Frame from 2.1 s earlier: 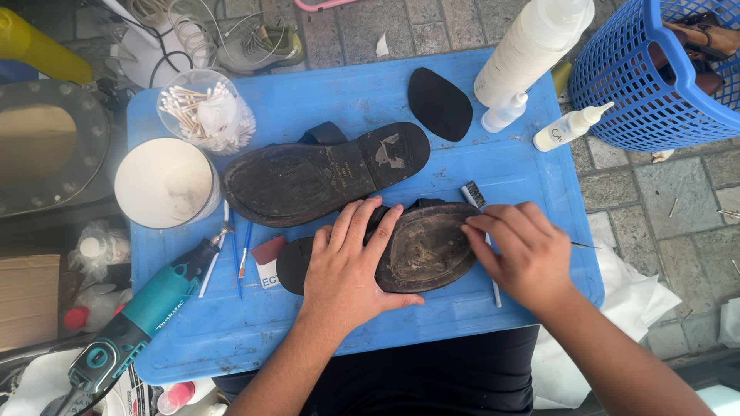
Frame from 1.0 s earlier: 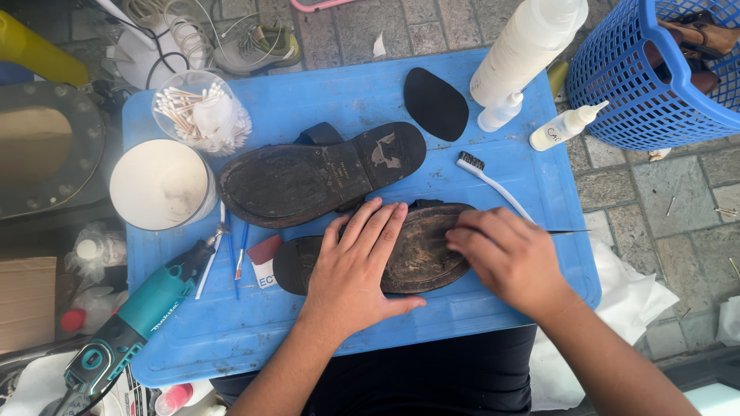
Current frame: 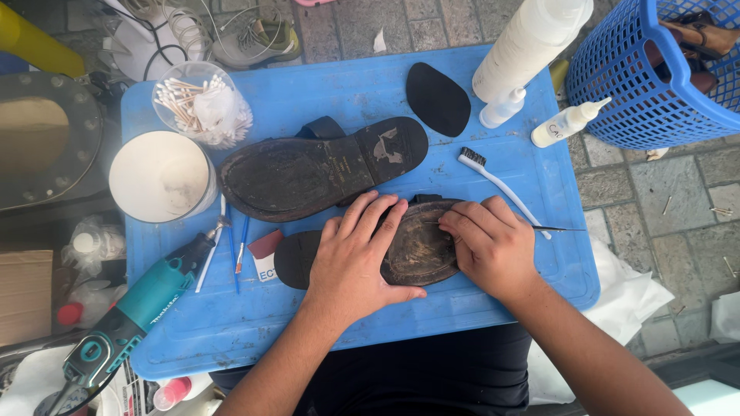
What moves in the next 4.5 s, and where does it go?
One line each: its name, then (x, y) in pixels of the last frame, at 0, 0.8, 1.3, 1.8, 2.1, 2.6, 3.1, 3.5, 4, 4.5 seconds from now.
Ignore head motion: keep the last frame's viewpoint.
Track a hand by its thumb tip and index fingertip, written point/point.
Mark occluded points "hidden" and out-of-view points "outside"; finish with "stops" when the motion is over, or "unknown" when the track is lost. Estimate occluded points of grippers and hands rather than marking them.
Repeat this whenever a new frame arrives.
thin metal scraping knife: (512, 226) (506, 247) (509, 246) (512, 244) (507, 247) (506, 247) (520, 240) (515, 245) (521, 245) (515, 254)
right hand: (457, 232)/(445, 227) (442, 248)/(439, 239) (442, 243)/(440, 235) (446, 239)/(445, 233) (444, 242)/(442, 236) (442, 244)/(441, 238) (451, 234)/(452, 230) (445, 244)/(446, 240) (455, 240)/(456, 235) (451, 248)/(452, 241)

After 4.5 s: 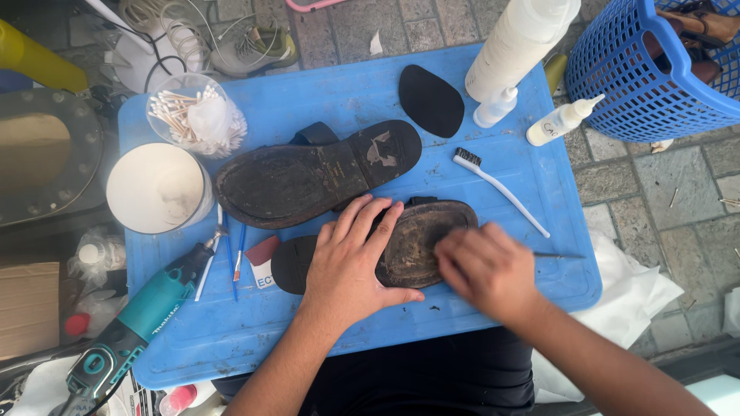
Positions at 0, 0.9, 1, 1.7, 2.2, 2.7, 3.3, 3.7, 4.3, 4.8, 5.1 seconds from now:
thin metal scraping knife: (509, 253) (520, 221) (507, 235) (510, 225) (522, 219) (515, 239) (519, 241) (522, 248) (526, 244) stops
left hand: (423, 306)/(398, 205) (423, 308)/(399, 207) (422, 308)/(398, 205) (420, 307)/(400, 206) (425, 309)/(402, 206) (443, 298)/(408, 203) (456, 268)/(430, 207) (462, 272)/(433, 210) (462, 275)/(435, 209) (463, 263)/(433, 211) (463, 252)/(431, 205)
right hand: (444, 248)/(445, 241) (463, 230)/(454, 222) (466, 245)/(448, 237) (462, 240)/(448, 234) (463, 226)/(453, 219) (477, 258)/(456, 241) (489, 263)/(471, 245) (490, 258)/(471, 245) (494, 257)/(476, 243) (493, 248)/(479, 238) (496, 243)/(478, 234)

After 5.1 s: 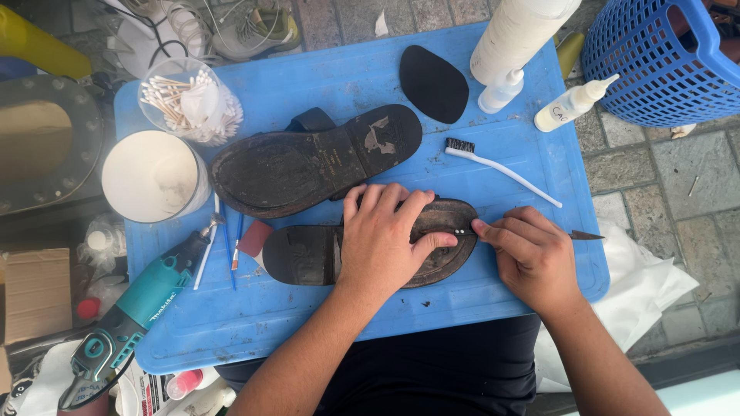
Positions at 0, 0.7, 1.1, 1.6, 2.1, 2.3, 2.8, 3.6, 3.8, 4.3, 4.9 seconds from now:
thin metal scraping knife: (527, 235) (528, 235) (539, 234) (524, 227) (525, 227) (526, 243) (527, 257) (535, 251) (533, 258) (531, 258) (541, 246)
left hand: (460, 245)/(428, 197) (457, 249)/(424, 196) (460, 278)/(428, 196) (440, 301)/(421, 195) (415, 218)/(423, 196) stops
right hand: (495, 236)/(477, 227) (491, 236)/(475, 229) (468, 236)/(482, 227) (469, 236)/(459, 218) (448, 229)/(450, 221) (443, 241)/(445, 233) (447, 241)/(453, 238) (451, 241)/(456, 239) (450, 240)/(456, 238) (448, 244)/(454, 240) (453, 230)/(459, 231)

